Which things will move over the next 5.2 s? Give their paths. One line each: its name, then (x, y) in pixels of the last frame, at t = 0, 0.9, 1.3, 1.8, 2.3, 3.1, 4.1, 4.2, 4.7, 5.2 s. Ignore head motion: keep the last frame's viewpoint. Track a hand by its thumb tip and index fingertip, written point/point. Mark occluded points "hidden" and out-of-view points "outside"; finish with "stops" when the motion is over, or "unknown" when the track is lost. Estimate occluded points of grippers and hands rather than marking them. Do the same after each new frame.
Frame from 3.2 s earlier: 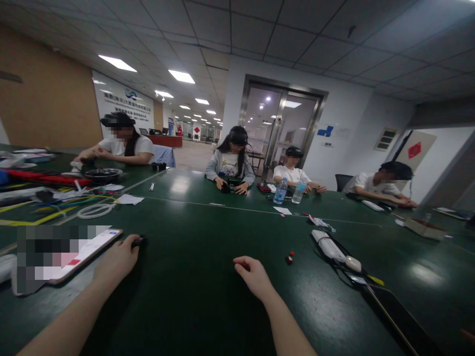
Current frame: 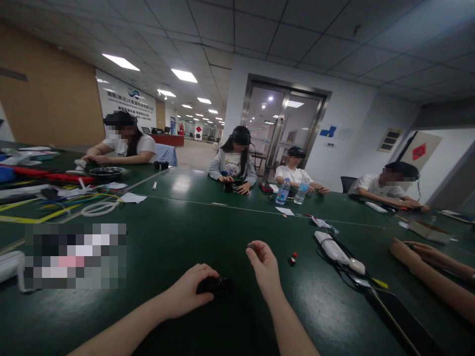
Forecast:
black computer mouse: (214, 286) (211, 282) (211, 282) (211, 282) (211, 281) (209, 282) (175, 243) (149, 240) (142, 239) (141, 239)
small USB receiver: (249, 245) (249, 245) (253, 248) (255, 249) (234, 256) hidden hidden hidden hidden hidden
left hand: (210, 298)/(220, 281) (210, 293)/(218, 277) (208, 292)/(218, 276) (209, 291)/(218, 276) (208, 292)/(218, 275) (209, 292)/(217, 276) (169, 251)/(176, 245) (151, 242)/(154, 237) (140, 239)/(142, 236) (139, 239)/(141, 235)
right hand: (246, 250)/(246, 246) (251, 247)/(251, 241) (256, 246)/(256, 244) (258, 246)/(256, 249) (233, 262)/(233, 254) (217, 294)/(213, 285) (232, 274)/(230, 268) stops

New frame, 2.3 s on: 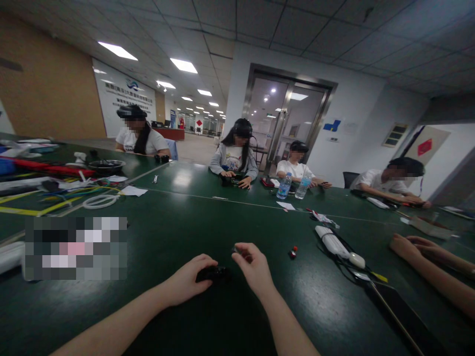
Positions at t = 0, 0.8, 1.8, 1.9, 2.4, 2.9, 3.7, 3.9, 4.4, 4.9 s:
black computer mouse: (212, 273) (211, 273) (176, 236) (151, 232) (143, 231) stops
left hand: (210, 283)/(219, 267) (210, 283)/(219, 268) (170, 243)/(177, 238) (153, 235)/(156, 230) (142, 231)/(144, 228) stops
right hand: (234, 255)/(234, 247) (219, 285)/(214, 277) (233, 266)/(231, 260) stops

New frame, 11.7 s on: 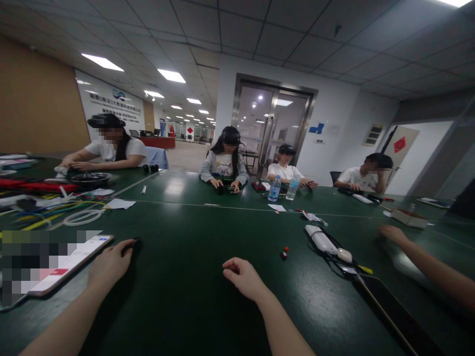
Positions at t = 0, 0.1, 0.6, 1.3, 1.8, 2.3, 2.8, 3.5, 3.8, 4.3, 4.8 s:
black computer mouse: (132, 244) (132, 244) (130, 245) (209, 282) (206, 283) stops
left hand: (131, 244)/(132, 242) (131, 244)/(132, 242) (131, 244)/(120, 241) (201, 294)/(211, 269) (201, 295)/(210, 270) (203, 295)/(213, 276) (204, 295)/(216, 280) stops
right hand: (226, 272)/(223, 267) (226, 273)/(223, 267) (225, 273)/(222, 267) (211, 298)/(210, 275) (244, 244)/(246, 239) (249, 242)/(251, 236) (251, 243)/(253, 237) (251, 242)/(250, 241) (249, 243)/(246, 244) stops

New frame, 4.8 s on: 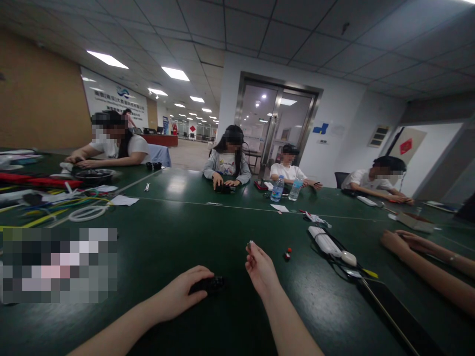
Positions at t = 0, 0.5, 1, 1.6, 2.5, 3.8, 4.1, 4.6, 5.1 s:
black computer mouse: (208, 284) (208, 284) (208, 284) (206, 283) (206, 283) hidden (137, 241) stops
small USB receiver: (249, 244) (250, 248) (249, 248) (215, 281) hidden hidden hidden hidden hidden
right hand: (251, 243)/(250, 244) (253, 245)/(250, 248) (252, 245)/(250, 249) (216, 289)/(211, 281) (216, 293)/(210, 285) (230, 269)/(226, 268) stops

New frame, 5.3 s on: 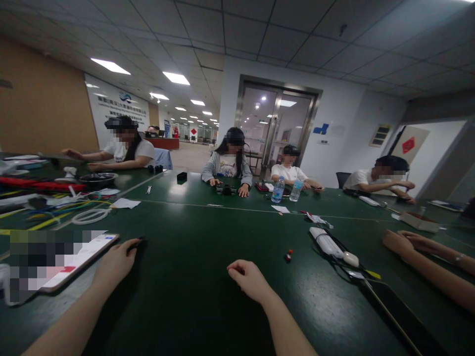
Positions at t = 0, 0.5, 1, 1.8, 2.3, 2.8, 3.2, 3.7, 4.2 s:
black computer mouse: (138, 243) (139, 243) (135, 246) (132, 246) (143, 245) (213, 286) stops
small USB receiver: hidden hidden hidden hidden hidden hidden (222, 277) (249, 246) (250, 246)
left hand: (135, 246)/(136, 241) (136, 246)/(137, 241) (134, 245)/(128, 237) (135, 247)/(126, 244) (148, 249)/(140, 245) (212, 298)/(220, 277) (210, 294)/(217, 276) stops
right hand: (230, 271)/(227, 270) (230, 271)/(227, 270) (230, 271)/(227, 270) (230, 271)/(226, 270) (230, 271)/(226, 270) (221, 289)/(219, 281) (224, 282)/(222, 276) (253, 245)/(253, 242) (254, 244)/(253, 244)

